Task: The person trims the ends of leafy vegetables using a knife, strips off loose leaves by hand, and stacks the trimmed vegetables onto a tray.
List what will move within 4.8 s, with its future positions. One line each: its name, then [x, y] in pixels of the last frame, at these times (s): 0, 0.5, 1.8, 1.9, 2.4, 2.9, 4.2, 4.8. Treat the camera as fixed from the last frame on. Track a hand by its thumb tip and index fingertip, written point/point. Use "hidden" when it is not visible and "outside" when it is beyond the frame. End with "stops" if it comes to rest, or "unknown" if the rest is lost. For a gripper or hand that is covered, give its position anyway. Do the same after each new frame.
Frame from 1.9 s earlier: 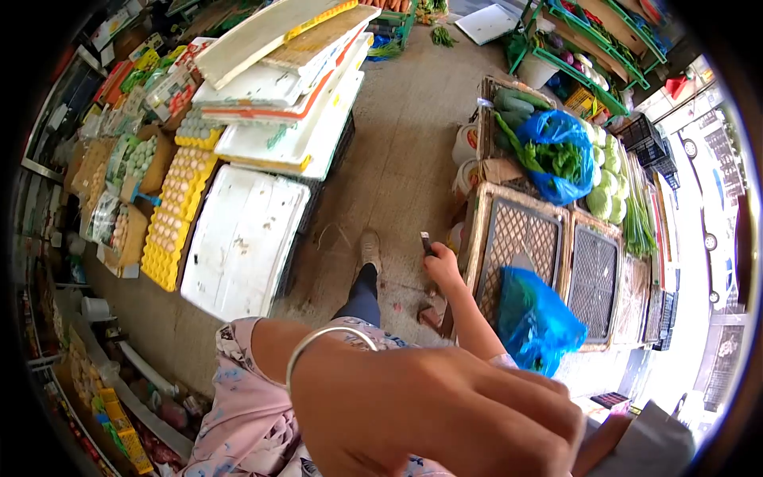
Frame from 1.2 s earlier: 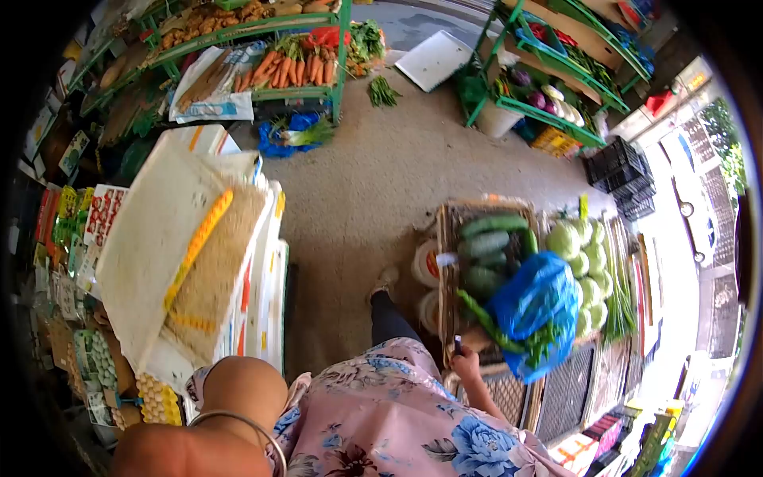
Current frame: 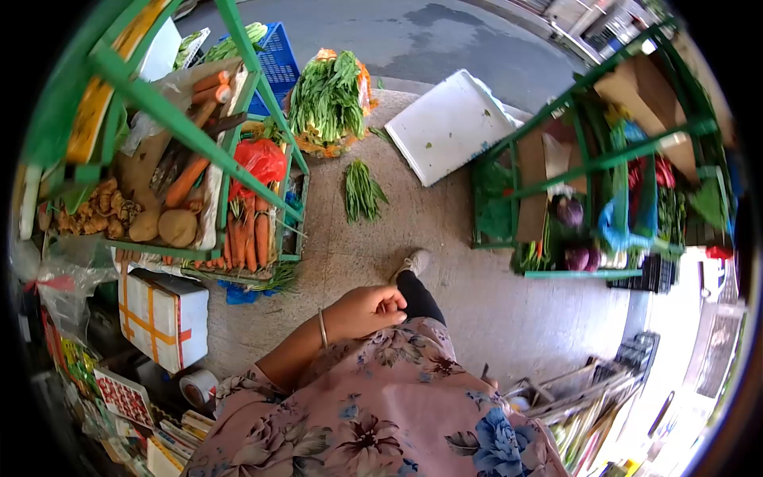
small green-handled knife: [454, 250] [491, 101] [493, 115] [492, 111] [506, 41] outside outside [274, 8]
white foam tray: [451, 126] [451, 126] [436, 131] [435, 126] [457, 45] outside outside [264, 1]
long-leaf lettuce head: [362, 191] [362, 191] [364, 177] [362, 171] [364, 80] outside [378, 31] [352, 10]
left hand: [402, 315]/[401, 306] [410, 161]/[405, 164] [370, 170]/[351, 171] [371, 167]/[353, 165] [368, 81]/[341, 79] [352, 6]/[324, 3] [381, 26]/[373, 34] [356, 9]/[352, 16]
right hand: [473, 379]/[473, 382] [489, 111]/[486, 110] [490, 119]/[492, 117] [488, 115]/[491, 112] [502, 45]/[501, 47] outside outside/[268, 1] [264, 7]/[265, 13]

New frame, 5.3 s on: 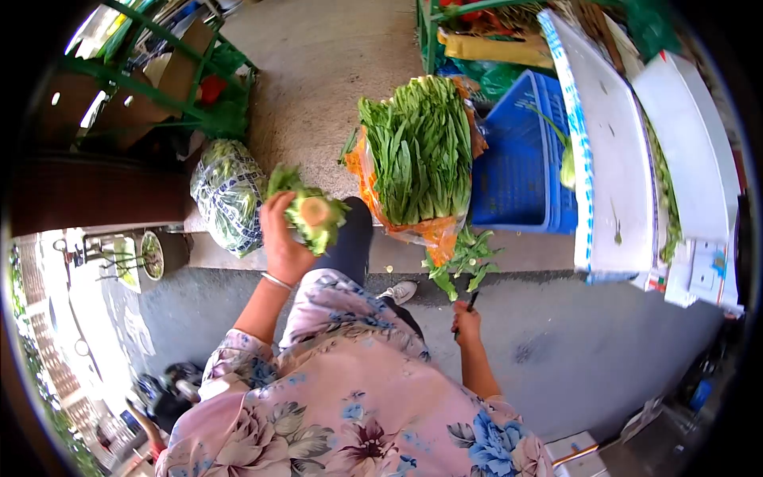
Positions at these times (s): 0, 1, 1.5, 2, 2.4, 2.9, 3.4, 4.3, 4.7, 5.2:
small green-handled knife: [469, 308] [429, 76] [427, 73] [450, 98] [449, 245] [440, 274] [426, 235] [438, 254] [419, 351] [419, 367]
long-leaf lettuce head: [310, 215] [348, 79] [348, 79] [346, 133] [336, 168] [344, 284] [329, 327] [345, 326] [378, 334] [362, 355]
left hand: [326, 230]/[291, 194] [340, 82]/[347, 77] [342, 83]/[346, 77] [355, 142]/[340, 125] [345, 181]/[320, 156] [343, 301]/[334, 270] [332, 341]/[337, 317] [345, 336]/[357, 314] [374, 346]/[374, 315] [360, 367]/[351, 336]
right hand: [456, 305]/[456, 303] [424, 77]/[432, 73] [420, 72]/[424, 75] [439, 97]/[443, 97] [443, 231]/[444, 241] [430, 268]/[433, 266] [425, 237]/[422, 230] [437, 258]/[433, 252] [426, 339]/[423, 341] [408, 371]/[414, 356]

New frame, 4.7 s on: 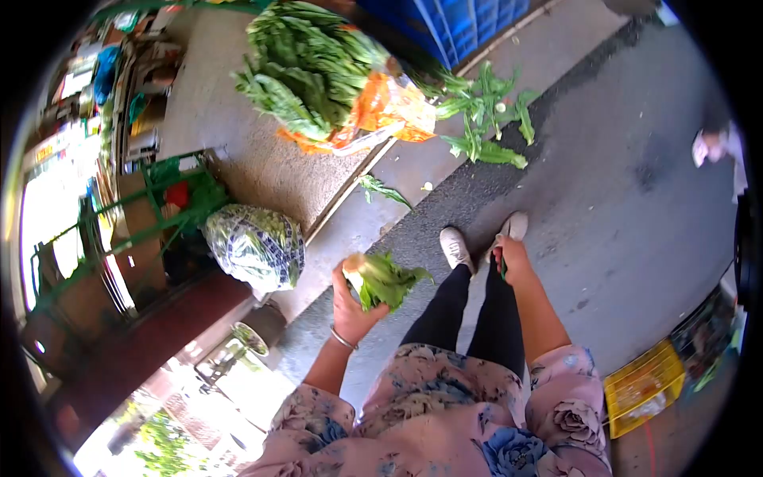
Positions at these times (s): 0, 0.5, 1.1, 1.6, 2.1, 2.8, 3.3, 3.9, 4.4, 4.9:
small green-handled knife: [501, 260] [362, 320] [250, 405] [272, 411] [347, 364] [351, 357] hidden hidden hidden [271, 151]
long-leaf lettuce head: [379, 280] [265, 340] [245, 376] [271, 384] [334, 367] [337, 377] [563, 246] hidden hidden [251, 276]
loose lettuce leaves: hidden hidden hidden hidden hidden hidden [272, 251] [274, 217] hidden hidden
left hand: [387, 301]/[352, 260] [291, 357]/[226, 321] [268, 380]/[206, 355] [290, 389]/[236, 362] [336, 381]/[308, 342] [303, 361]/[320, 289] [260, 204]/[262, 193] unknown
right hand: [498, 237]/[496, 243] [349, 336]/[347, 301] [246, 416]/[220, 354] [269, 420]/[249, 374] [346, 383]/[345, 341] [306, 379]/[321, 296] unknown

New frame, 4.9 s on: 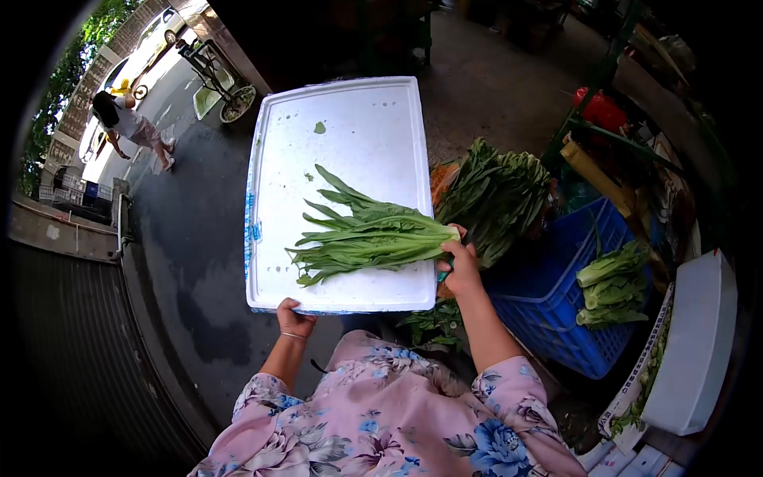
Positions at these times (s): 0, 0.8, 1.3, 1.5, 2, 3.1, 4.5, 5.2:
small green-handled knife: [448, 268] [398, 188] hidden hidden hidden hidden hidden hidden
white foam tray: [340, 191] [352, 115] [393, 117] [405, 135] [408, 151] [399, 154] stops
long-leaf lettuce head: [376, 236] [341, 117] [382, 101] [389, 113] [378, 137] [375, 161] [423, 123] hidden
bunch of trimmed lettuce: [613, 284] [613, 284] [613, 284] [613, 284] [613, 284] [613, 284] [624, 244] [377, 161]
left hand: [296, 300]/[306, 285] [298, 174]/[308, 174] [343, 142]/[352, 145] [360, 164]/[368, 168] [335, 162]/[343, 162] [328, 202]/[329, 208] [603, 248]/[596, 244] [378, 183]/[379, 181]
right hand: [443, 244]/[451, 227] [403, 162]/[415, 161] [423, 149]/[438, 149] [432, 160]/[448, 162] [411, 186]/[430, 185] [377, 187]/[385, 185] [611, 277]/[603, 283] [394, 173]/[403, 168]

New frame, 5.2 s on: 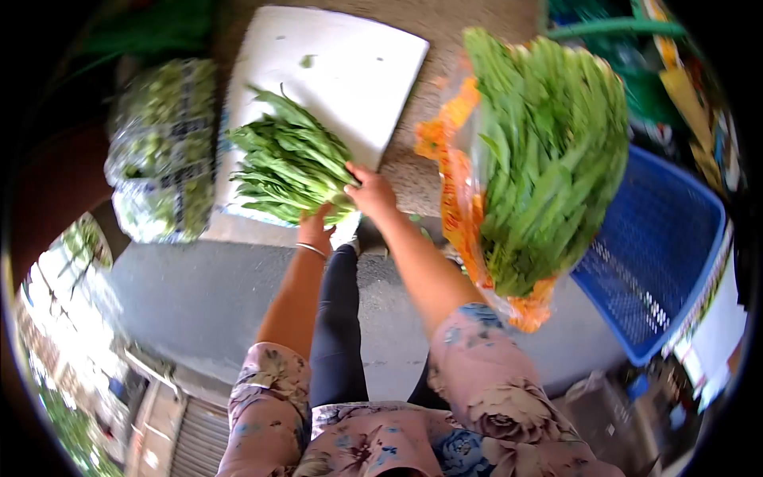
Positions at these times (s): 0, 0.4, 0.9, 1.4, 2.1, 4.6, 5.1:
small green-handled knife: hidden hidden [513, 318] [549, 413] [558, 408] [443, 290] hidden
bunch of trimmed lettuce: [294, 161] [297, 157] [297, 157] [297, 157] [297, 157] [297, 157] [279, 175]
long-leaf lettuce head: hidden [537, 242] [537, 230] [552, 376] [555, 383] [292, 216] [286, 215]
left hand: [336, 215]/[331, 203] [328, 223]/[327, 211] [527, 272]/[495, 230] [551, 379]/[555, 362] [558, 375]/[559, 369] [301, 215]/[311, 216] [312, 213]/[301, 210]
right hand: [347, 184]/[353, 160] [493, 310]/[499, 301] [510, 315]/[514, 297] [545, 421]/[571, 392] [557, 408]/[573, 394] [437, 285]/[441, 274] [296, 177]/[296, 152]

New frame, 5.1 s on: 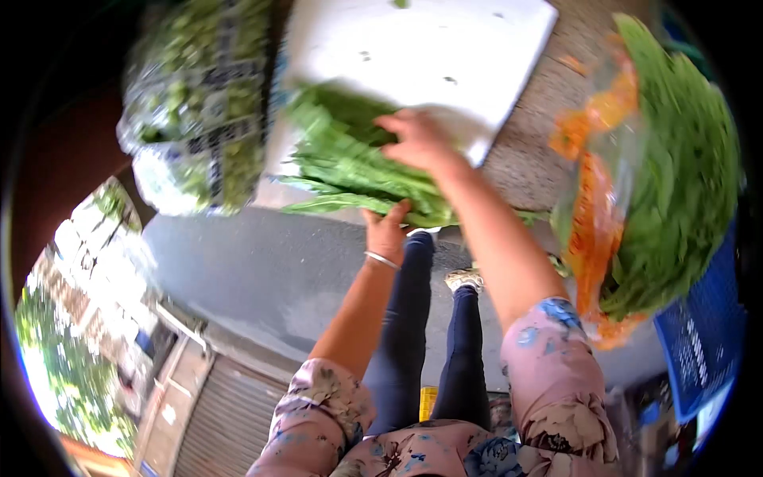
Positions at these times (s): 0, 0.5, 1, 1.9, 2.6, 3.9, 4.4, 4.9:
small green-handled knife: hidden hidden hidden [632, 455] [629, 462] [598, 452] [615, 431] [608, 351]
bunch of trimmed lettuce: [358, 143] [377, 159] stops
long-leaf lettuce head: [370, 200] [382, 211] stops
long-leaf lettuce head: hidden hidden [637, 276] [662, 429] [650, 439] [652, 448] [493, 401] [377, 111]
single lettuce leaf: hidden hidden hidden hidden hidden hidden [695, 354] [571, 325]
left hand: [405, 201]/[387, 194] [398, 209]/[400, 207] [522, 297]/[520, 275] [663, 437]/[665, 418] [655, 439]/[654, 428] [616, 469]/[632, 441] [545, 414]/[560, 370] [401, 128]/[408, 129]
right hand: [386, 150]/[386, 115] [588, 298]/[588, 284] [612, 320]/[622, 312] [629, 464]/[647, 439] [630, 463]/[644, 451] [608, 447]/[605, 440] [618, 421]/[617, 412] [609, 338]/[614, 333]

